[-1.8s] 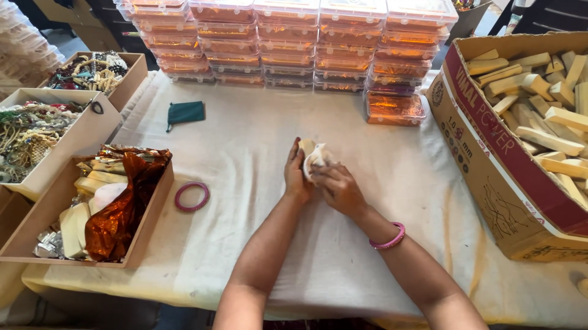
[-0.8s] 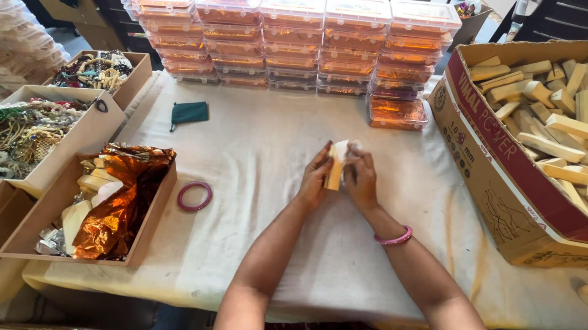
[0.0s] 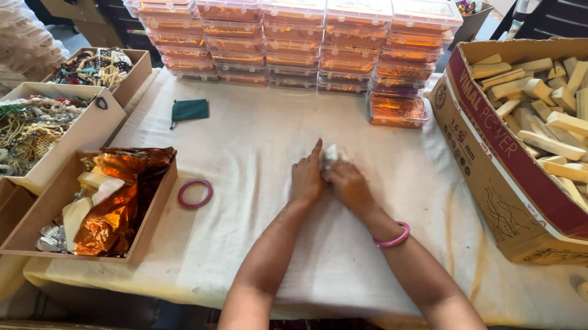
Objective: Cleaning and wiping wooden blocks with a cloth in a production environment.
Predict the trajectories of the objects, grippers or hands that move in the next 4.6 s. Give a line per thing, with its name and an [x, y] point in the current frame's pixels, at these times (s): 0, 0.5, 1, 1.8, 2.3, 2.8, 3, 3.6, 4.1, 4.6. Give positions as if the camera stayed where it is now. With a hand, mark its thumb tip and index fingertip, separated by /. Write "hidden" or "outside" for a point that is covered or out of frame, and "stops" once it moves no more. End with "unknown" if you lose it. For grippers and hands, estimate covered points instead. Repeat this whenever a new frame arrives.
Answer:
pale wooden block: [323, 167] hidden hidden hidden [307, 155] [305, 155] [329, 171] [333, 167] stops
white wiping cloth: [332, 156] [338, 157] [337, 155] [333, 156] [315, 165] [316, 168] [340, 146] [346, 142] stops
left hand: [329, 175]/[315, 141] [325, 171]/[321, 141] [324, 167]/[323, 153] [330, 179]/[328, 149] [288, 141]/[300, 130] [288, 142]/[302, 140] [319, 149]/[331, 144] [327, 155]/[336, 144] stops
right hand: [335, 174]/[329, 165] [331, 177]/[325, 172] [330, 176]/[324, 171] [338, 171]/[329, 162] [319, 186]/[310, 179] [318, 188]/[312, 183] [340, 166]/[335, 155] [348, 163]/[345, 147] [347, 161]/[346, 146] [345, 162]/[341, 153]

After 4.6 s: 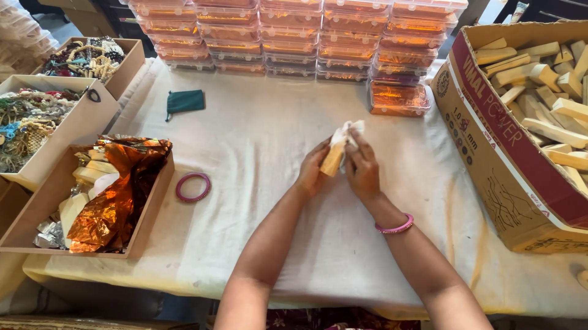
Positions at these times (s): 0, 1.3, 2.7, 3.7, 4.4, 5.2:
pale wooden block: [334, 158] [318, 144] [321, 155] [327, 170] [321, 164] [327, 156]
white wiping cloth: [347, 137] [319, 158] [334, 155] [343, 139] [328, 146] [339, 148]
left hand: [324, 146]/[334, 134] [307, 141]/[319, 132] [323, 150]/[301, 128] [328, 148]/[336, 136] [315, 144]/[328, 133] [343, 165]/[325, 141]
right hand: [345, 154]/[340, 145] [333, 170]/[327, 161] [340, 162]/[339, 152] [337, 153]/[349, 130] [316, 170]/[319, 147] [343, 155]/[344, 149]

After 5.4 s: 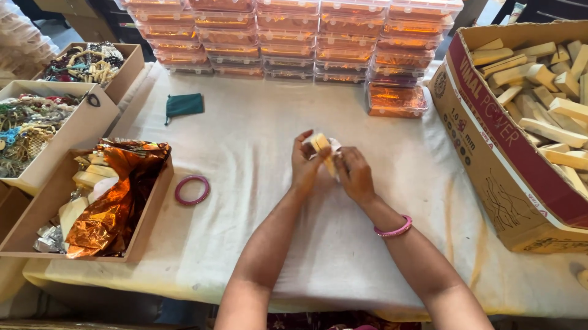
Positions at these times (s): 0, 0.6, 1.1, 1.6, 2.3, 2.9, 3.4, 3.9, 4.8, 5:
pale wooden block: [324, 153] [326, 167] [331, 171] [328, 172] [317, 153] [338, 165] [313, 153] [311, 153] [324, 155] [320, 151]
white wiping cloth: [334, 152] [332, 144] [342, 144] [339, 147] [326, 171] [346, 158] [326, 173] [318, 162] [322, 152] [325, 162]
left hand: [333, 152]/[316, 132] [330, 148]/[337, 138] [331, 151]/[343, 142] [324, 148]/[337, 145] [303, 144]/[312, 134] [340, 179]/[335, 152] [312, 142]/[299, 134] [299, 142]/[306, 131] [314, 147]/[319, 132] [308, 144]/[314, 132]
right hand: [341, 156]/[342, 150] [332, 158]/[340, 136] [337, 155]/[352, 130] [329, 161]/[333, 139] [328, 177]/[324, 181] [353, 157]/[348, 147] [333, 171]/[326, 163] [308, 189]/[305, 161] [322, 173]/[328, 143] [312, 193]/[311, 160]

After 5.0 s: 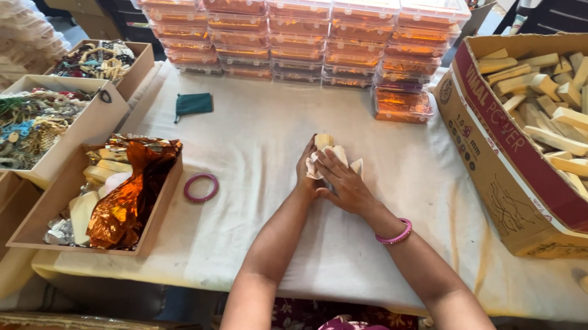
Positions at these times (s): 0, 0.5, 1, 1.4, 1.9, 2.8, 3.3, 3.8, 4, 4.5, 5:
pale wooden block: [323, 151] [326, 151] [328, 161] hidden hidden [342, 165] [317, 141] [318, 142] [326, 145] [349, 153] hidden
white wiping cloth: [329, 162] [328, 160] [335, 146] [329, 143] [326, 146] [348, 147] [328, 147] [327, 148] [348, 133] [349, 175] [343, 140]
left hand: [312, 144]/[318, 133] [314, 142]/[329, 140] [331, 148]/[338, 135] [321, 136]/[329, 129] [291, 137]/[315, 129] [347, 172]/[343, 152] [307, 134]/[323, 131] [311, 143]/[325, 135] [330, 146]/[340, 146] [354, 154]/[348, 133] [324, 148]/[335, 139]
right hand: [315, 193]/[315, 160] [314, 192]/[312, 162] [328, 167]/[342, 140] [329, 169]/[320, 153] [316, 170]/[311, 153] [353, 147]/[350, 141] [325, 169]/[320, 157] [313, 188]/[312, 153] [335, 162]/[333, 138] [365, 147]/[342, 147] [330, 162]/[336, 138]

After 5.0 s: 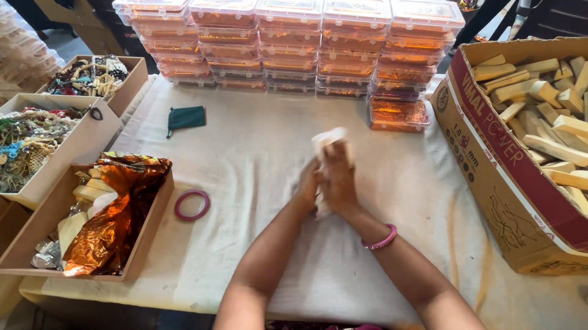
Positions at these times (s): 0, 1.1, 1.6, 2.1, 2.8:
pale wooden block: hidden [305, 162] [336, 173] [322, 160] [311, 153]
white wiping cloth: [330, 151] [317, 168] [359, 161] [321, 187] [310, 168]
left hand: [313, 159]/[324, 149] [300, 146]/[300, 137] [337, 157]/[342, 147] [306, 149]/[314, 141] [297, 149]/[315, 146]
right hand: [318, 174]/[322, 150] [317, 179]/[315, 168] [370, 145]/[366, 153] [314, 183]/[319, 176] [307, 182]/[305, 164]

